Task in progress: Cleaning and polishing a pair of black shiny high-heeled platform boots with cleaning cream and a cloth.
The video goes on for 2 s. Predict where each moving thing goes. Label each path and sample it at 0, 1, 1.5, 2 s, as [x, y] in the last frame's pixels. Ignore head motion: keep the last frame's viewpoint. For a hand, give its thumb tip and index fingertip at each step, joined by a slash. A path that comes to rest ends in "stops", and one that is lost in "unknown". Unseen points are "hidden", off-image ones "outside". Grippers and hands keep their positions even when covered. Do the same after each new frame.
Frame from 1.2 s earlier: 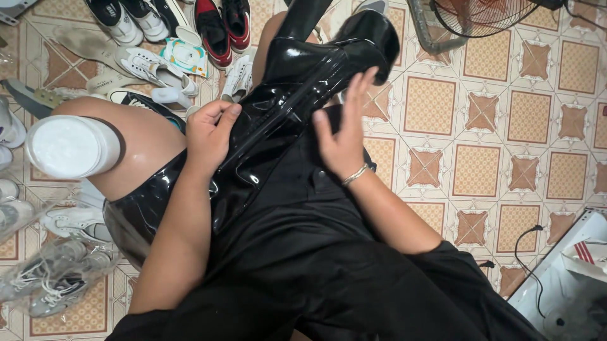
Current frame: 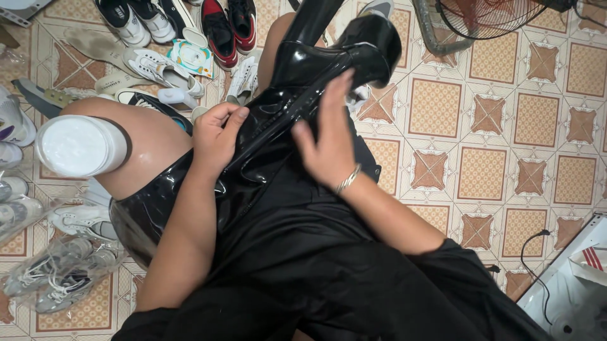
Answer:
black shiny platform boot: [280, 112] [288, 105] [284, 105] [268, 115]
right hand: [297, 123]/[336, 75] [336, 79]/[378, 75] [329, 81]/[374, 68] [301, 136]/[293, 124]

